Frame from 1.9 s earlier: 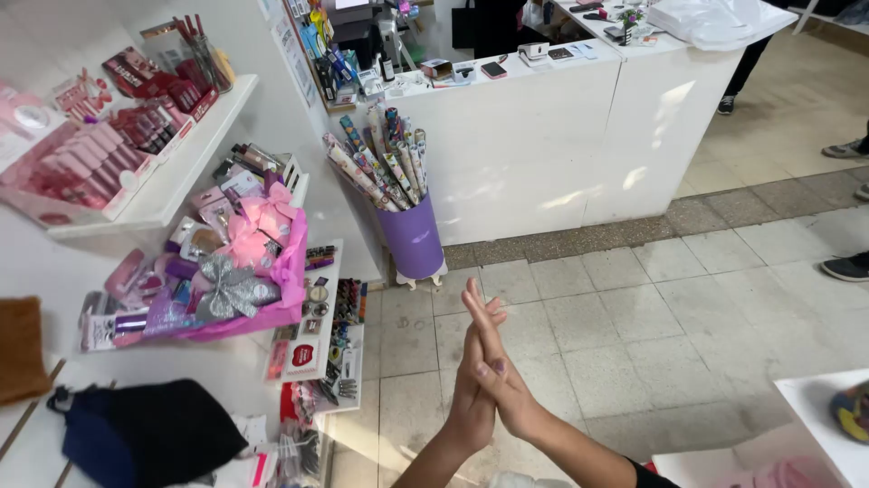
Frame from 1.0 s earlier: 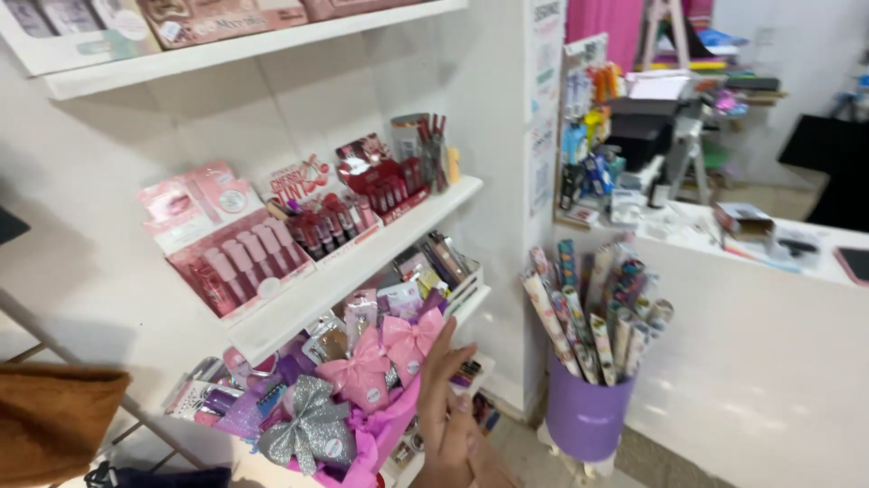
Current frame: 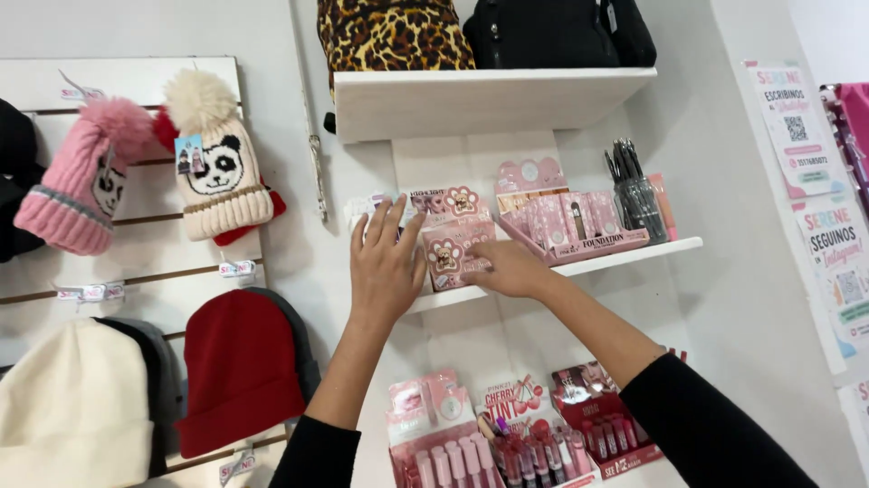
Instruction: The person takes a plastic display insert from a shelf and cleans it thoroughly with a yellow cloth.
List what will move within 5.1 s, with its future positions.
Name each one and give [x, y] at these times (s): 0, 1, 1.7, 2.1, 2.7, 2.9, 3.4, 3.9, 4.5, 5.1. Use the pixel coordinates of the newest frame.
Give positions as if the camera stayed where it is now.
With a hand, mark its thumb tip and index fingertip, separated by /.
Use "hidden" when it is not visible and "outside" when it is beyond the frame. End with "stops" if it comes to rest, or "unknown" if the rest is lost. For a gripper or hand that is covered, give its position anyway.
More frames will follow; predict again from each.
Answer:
pink cardboard highlighter display box: [455, 244] [556, 250] outside outside outside outside outside outside outside outside
left hand: [419, 250]/[418, 217] [507, 303]/[488, 256] outside outside outside outside outside outside outside outside
right hand: [466, 278]/[470, 253] [578, 325]/[577, 308] outside outside outside outside outside outside outside outside

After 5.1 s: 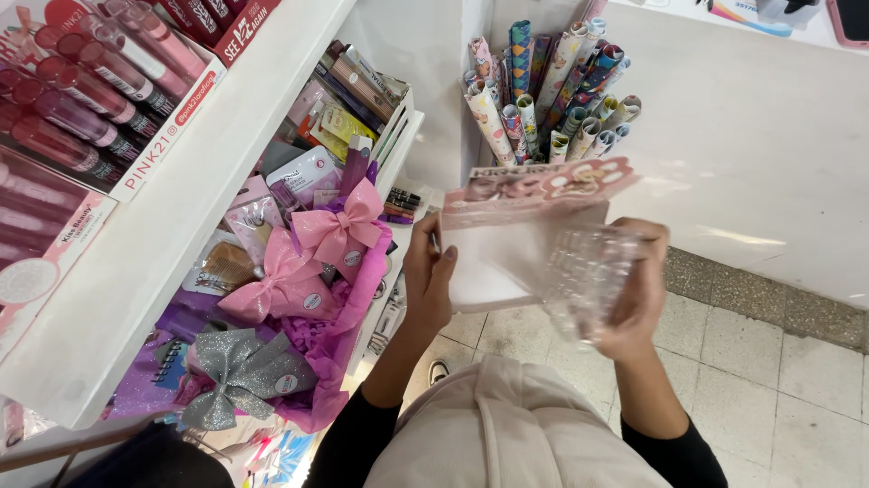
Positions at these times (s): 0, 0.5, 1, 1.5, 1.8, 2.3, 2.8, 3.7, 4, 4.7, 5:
pink cardboard highlighter display box: [516, 233] [501, 211] [478, 204] [429, 168] [355, 180] [201, 389] outside outside outside outside outside
clear plastic display insert: [591, 281] [617, 269] [574, 249] [514, 102] [423, 78] [210, 319] outside outside outside outside outside
left hand: [453, 250]/[447, 220] [442, 236]/[433, 207] [422, 230]/[421, 209] [396, 217]/[385, 203] [335, 238]/[318, 229] [222, 449]/[204, 452] outside outside outside outside outside
right hand: [575, 311]/[604, 254] [664, 236]/[608, 229] [616, 233]/[611, 216] [538, 128]/[527, 99] [440, 105]/[443, 72] [215, 306]/[206, 294] outside outside outside outside outside

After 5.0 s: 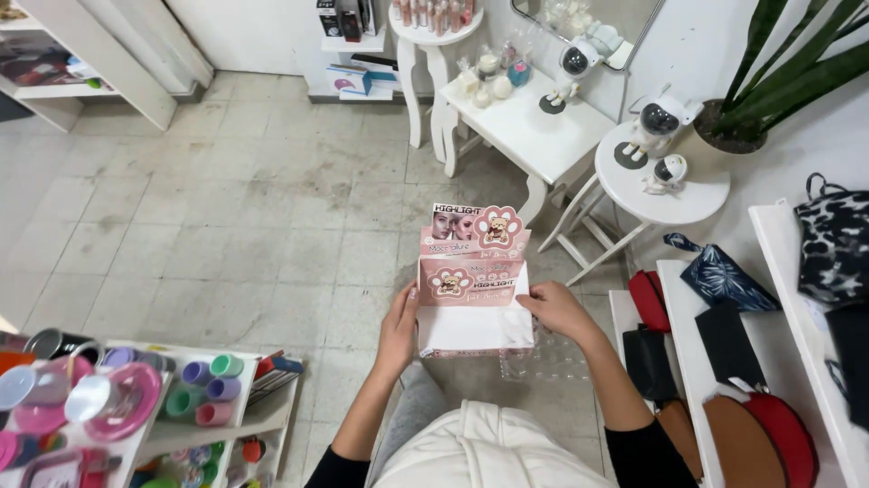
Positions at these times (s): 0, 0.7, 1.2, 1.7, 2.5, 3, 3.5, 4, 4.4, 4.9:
pink cardboard highlighter display box: [472, 282] [513, 155] [535, 146] [552, 148] [542, 159] stops
clear plastic display insert: [543, 358] [524, 213] [525, 191] [535, 185] [530, 105] [411, 197] [251, 286] outside outside outside
left hand: [412, 295]/[418, 283] [437, 117]/[450, 136] [442, 63]/[450, 88] [517, 51]/[519, 73] [522, 113]/[531, 125] [452, 211]/[428, 236] [306, 307]/[283, 327] outside outside outside
right hand: [519, 298]/[525, 312] [534, 182]/[538, 194] [546, 170]/[549, 181] [562, 173]/[563, 183] [546, 80]/[564, 75] [411, 145]/[431, 181] [270, 241]/[264, 270] outside outside outside

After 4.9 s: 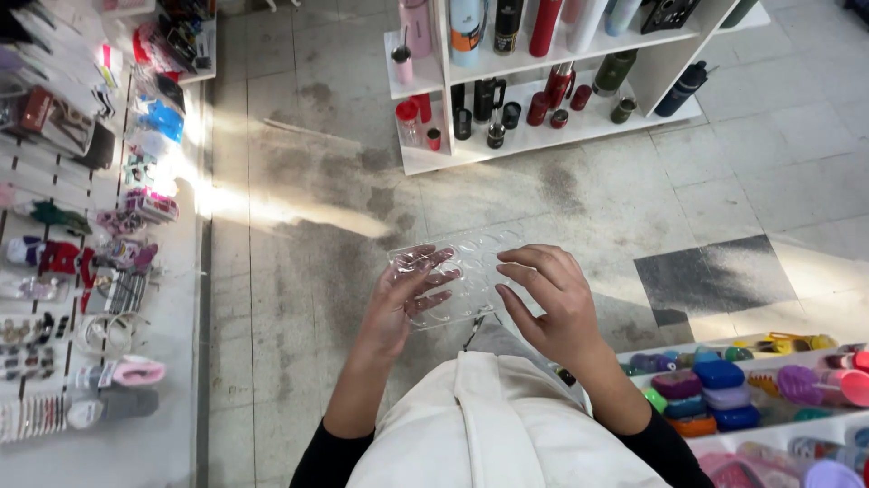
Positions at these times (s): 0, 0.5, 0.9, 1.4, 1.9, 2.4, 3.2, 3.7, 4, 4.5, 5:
clear plastic display insert: [455, 278] [489, 87] outside outside outside outside [133, 116] outside outside outside outside
yellow cloth: hidden outside outside outside outside outside [79, 26] outside outside outside outside
left hand: [422, 266]/[432, 250] [467, 67]/[480, 68] outside outside outside outside [139, 105]/[117, 107] outside outside outside outside
right hand: [501, 288]/[501, 269] [539, 48]/[545, 28] outside outside outside outside [201, 124]/[126, 92] [38, 337]/outside outside outside outside

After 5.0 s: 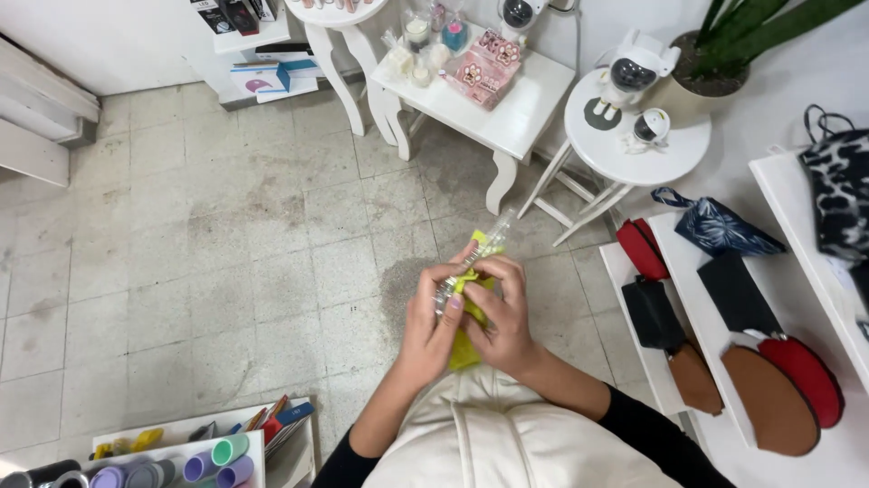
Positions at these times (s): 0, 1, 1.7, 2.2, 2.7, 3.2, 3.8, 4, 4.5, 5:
clear plastic display insert: [475, 260] outside [549, 5] [488, 80] [514, 23] [491, 50] [433, 58] [433, 54] [436, 62] [413, 76]
yellow cloth: [472, 301] outside [511, 63] [451, 59] [471, 52] [472, 52] [428, 64] [423, 67] [424, 57] [410, 69]
left hand: [458, 293]/[460, 272] outside outside [544, 41]/[514, 84] outside/[547, 8] [530, 14]/[519, 50] [481, 28]/[464, 69] [482, 21]/[462, 64] [488, 17]/[470, 58] [462, 37]/[449, 84]
right hand: [457, 306]/[466, 285] outside [501, 73]/[518, 54] [502, 41]/[518, 30] [490, 21]/[522, 0] [465, 39]/[491, 35] [439, 58]/[457, 44] [444, 59]/[463, 43] [433, 54]/[440, 49] [425, 62]/[432, 54]

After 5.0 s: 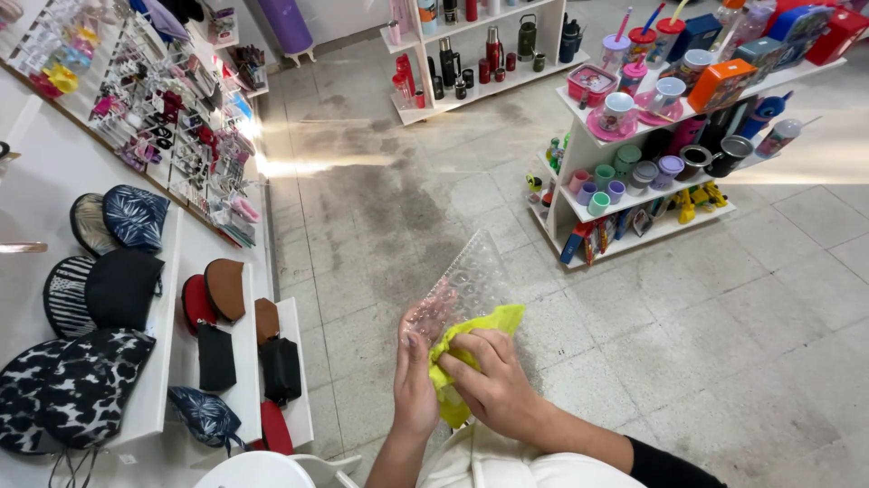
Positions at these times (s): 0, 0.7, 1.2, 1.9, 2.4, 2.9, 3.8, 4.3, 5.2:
clear plastic display insert: [462, 291] [491, 314] [469, 312] [432, 307] [438, 329] [482, 318] [480, 328] [474, 322] [468, 325]
yellow cloth: [471, 352] [485, 369] [476, 384] [480, 381] [496, 372] [489, 356] [495, 376] [478, 372] [487, 373]
left hand: [407, 333]/[427, 299] [417, 326]/[455, 305] [410, 344]/[438, 316] [361, 346]/[389, 314] [372, 349]/[394, 320] [425, 358]/[448, 327] [423, 357]/[448, 337] [426, 359]/[447, 334] [405, 356]/[439, 329]
right hand: [455, 383]/[443, 358] [456, 396]/[445, 371] [470, 400]/[451, 375] [519, 368]/[509, 344] [539, 353]/[537, 342] [465, 396]/[446, 366] [455, 403]/[454, 385] [464, 397]/[454, 374] [459, 404]/[441, 377]

